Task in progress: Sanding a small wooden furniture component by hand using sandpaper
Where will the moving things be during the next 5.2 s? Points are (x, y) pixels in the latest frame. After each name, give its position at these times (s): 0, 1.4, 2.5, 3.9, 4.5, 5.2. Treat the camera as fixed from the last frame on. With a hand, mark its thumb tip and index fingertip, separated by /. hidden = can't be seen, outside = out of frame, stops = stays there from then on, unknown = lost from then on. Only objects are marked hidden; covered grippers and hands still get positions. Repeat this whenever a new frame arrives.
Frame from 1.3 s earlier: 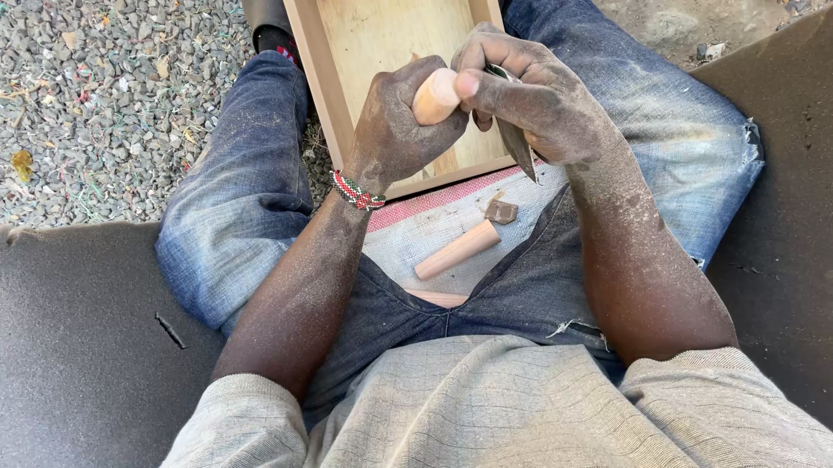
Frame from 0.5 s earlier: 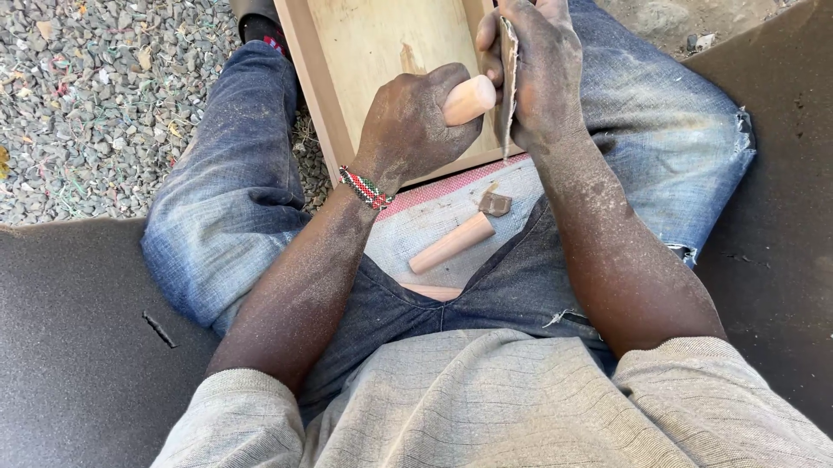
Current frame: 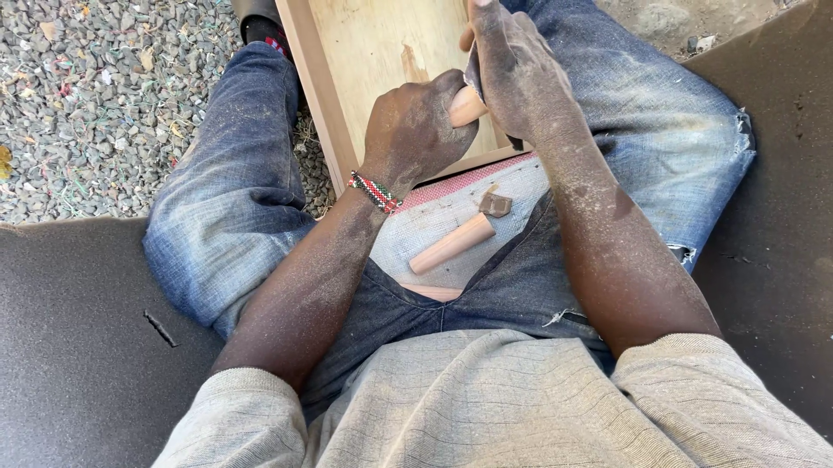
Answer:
large tapered wooden furniture leg: (459, 109) (455, 95) (433, 91) hidden (447, 114) (455, 112)
dark piece of sandpaper: (476, 75) (521, 75) (465, 56) hidden (430, 50) (429, 56)
left hand: (472, 115)/(461, 97) (492, 104)/(479, 86) (461, 81)/(442, 83) (442, 129)/(428, 145) (442, 127)/(426, 124) (450, 121)/(439, 118)
right hand: (465, 60)/(457, 2) outside/(549, 16) (446, 65)/(450, 0) (441, 109)/(391, 73) (438, 56)/(433, 28) (450, 38)/(433, 42)

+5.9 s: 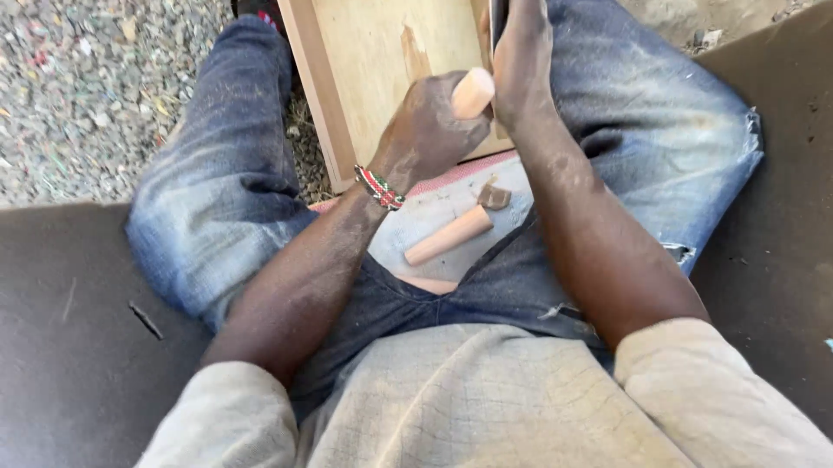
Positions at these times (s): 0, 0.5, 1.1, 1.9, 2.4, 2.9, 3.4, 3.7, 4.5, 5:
large tapered wooden furniture leg: (467, 97) (475, 104) (430, 111) (433, 88) (435, 76) (445, 74) (453, 79) (453, 75) (431, 79) hidden
dark piece of sandpaper: (496, 23) (467, 38) (473, 25) (464, 30) (454, 25) (443, 20) (447, 22) (440, 23) (437, 11) (412, 23)
left hand: (486, 116)/(483, 101) (492, 131)/(490, 118) (478, 109)/(476, 83) (449, 76)/(450, 74) (454, 100)/(444, 76) (475, 85)/(461, 94) (481, 101)/(469, 96) (481, 103)/(465, 110) (455, 96)/(436, 99) (416, 54)/(414, 75)
right hand: outside/(490, 24) (474, 16)/outside (439, 57)/(447, 17) (427, 48)/outside (441, 44)/(432, 6) (462, 17)/outside (460, 20)/(424, 4) (460, 17)/outside (444, 34)/(426, 3) (423, 51)/outside

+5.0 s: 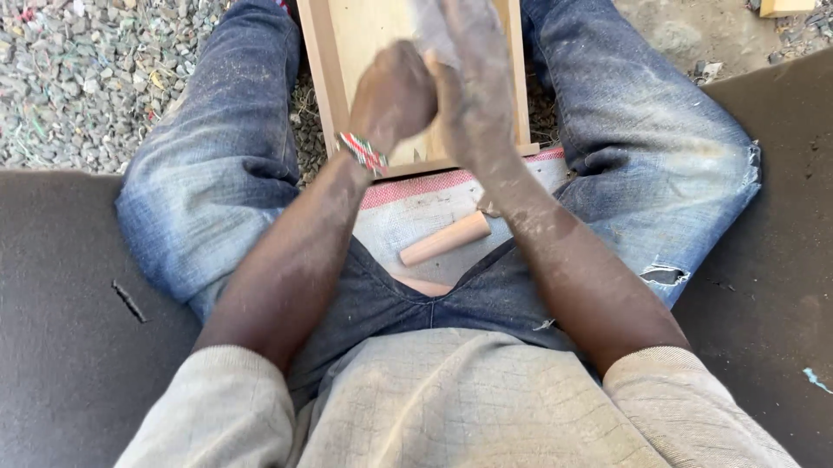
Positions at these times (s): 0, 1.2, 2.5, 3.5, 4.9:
large tapered wooden furniture leg: hidden (428, 62) (408, 44) (543, 45) (534, 48)
dark piece of sandpaper: (432, 29) (444, 29) hidden (472, 64) (469, 130)
left hand: (428, 59)/(423, 80) (442, 67)/(425, 63) outside (465, 72)/(468, 49) (461, 64)/(486, 41)
right hand: (441, 56)/(449, 3) (450, 48)/(436, 4) (400, 84)/(428, 54) outside (564, 15)/(543, 7)

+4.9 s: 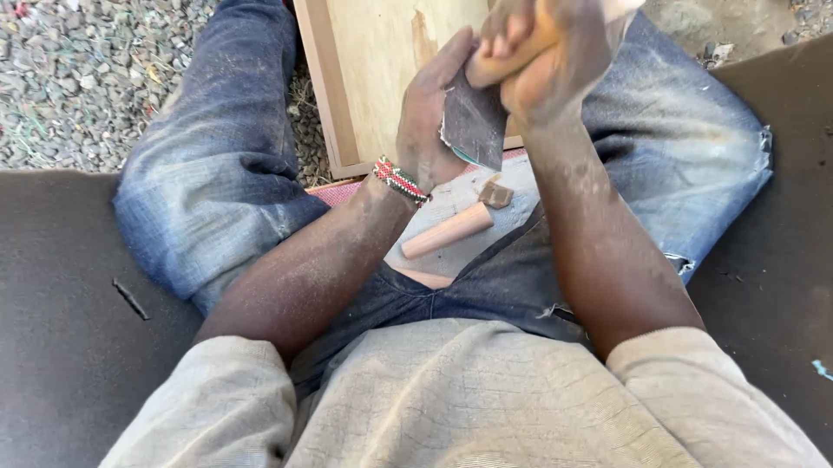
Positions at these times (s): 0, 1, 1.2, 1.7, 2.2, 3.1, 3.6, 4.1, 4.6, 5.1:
large tapered wooden furniture leg: (540, 39) (544, 110) (589, 32) (544, 72) (534, 103) (505, 119) (555, 44) (548, 52) (526, 97) (519, 115)
dark piece of sandpaper: (474, 124) (450, 166) (473, 139) (454, 159) (451, 158) (437, 150) (472, 140) (458, 143) (444, 169) (437, 157)
left hand: (466, 56)/(491, 33) (471, 88)/(504, 36) (491, 138)/(478, 73) (445, 74)/(495, 61) (484, 106)/(493, 65) (437, 62)/(466, 27) (470, 81)/(489, 34) (445, 65)/(486, 43) (463, 94)/(488, 46) (458, 89)/(487, 33)
right hand: (571, 4)/outside (587, 83)/(544, 65) (608, 43)/(556, 47) (591, 36)/(539, 42) (565, 94)/(542, 48) (507, 83)/(509, 51) (545, 19)/outside (524, 75)/(509, 66) (487, 96)/(505, 70) (463, 124)/(486, 92)

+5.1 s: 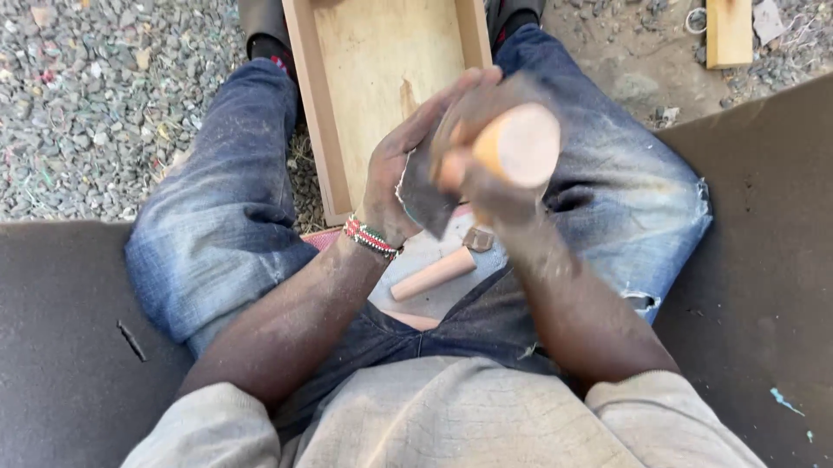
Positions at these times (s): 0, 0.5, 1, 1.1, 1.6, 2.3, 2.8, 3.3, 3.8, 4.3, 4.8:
large tapered wooden furniture leg: (495, 153) (528, 106) (590, 82) (576, 69) (517, 87) (498, 98) (475, 102) (532, 80) (494, 119) (491, 166) (475, 156)
dark piece of sandpaper: (424, 189) (440, 169) (437, 178) (436, 186) (439, 210) (432, 223) (413, 223) (394, 176) (434, 195) (429, 220) (420, 215)
left hand: (442, 129)/(467, 81) (437, 107)/(473, 70) (446, 109)/(490, 80) (459, 125)/(484, 89) (510, 148)/(506, 76) (497, 143)/(509, 99) (448, 95)/(478, 77) (374, 68)/(419, 82) (403, 92)/(407, 138) (420, 103)/(419, 143) (421, 93)/(426, 118)
right hand: (446, 161)/(465, 134) (489, 120)/(497, 91) (650, 48)/(608, 39) (666, 37)/(607, 33) (574, 50)/(533, 91) (531, 61)/(489, 126) (518, 73)/(475, 118) (555, 72)/(539, 50) (498, 111)/(478, 111) (505, 156)/(480, 151) (493, 140)/(465, 142)

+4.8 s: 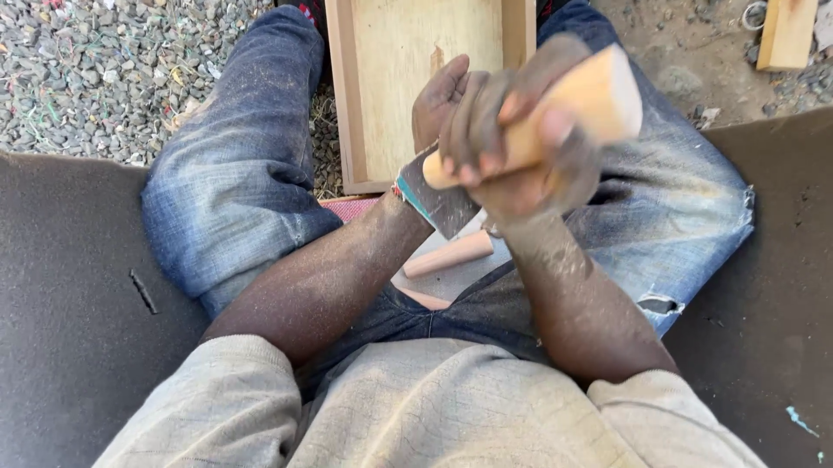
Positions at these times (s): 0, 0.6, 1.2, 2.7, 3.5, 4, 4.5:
large tapered wooden furniture leg: (536, 130) (508, 139) (427, 133) (515, 136) (541, 132) (510, 166) (537, 153)
dark piece of sandpaper: (439, 195) (423, 122) (411, 79) (468, 182) (471, 194) (457, 184) (469, 193)
left hand: (458, 66)/(460, 93) (360, 5)/(408, 56) (368, 47)/(433, 59) (440, 117)/(475, 92) (445, 123)/(485, 110) (437, 121)/(485, 119) (446, 120)/(491, 128)
right hand: (560, 115)/(526, 114) (512, 110)/(497, 99) (405, 158)/(420, 101) (509, 118)/(503, 103) (548, 141)/(518, 109) (500, 155)/(496, 132) (521, 141)/(525, 117)

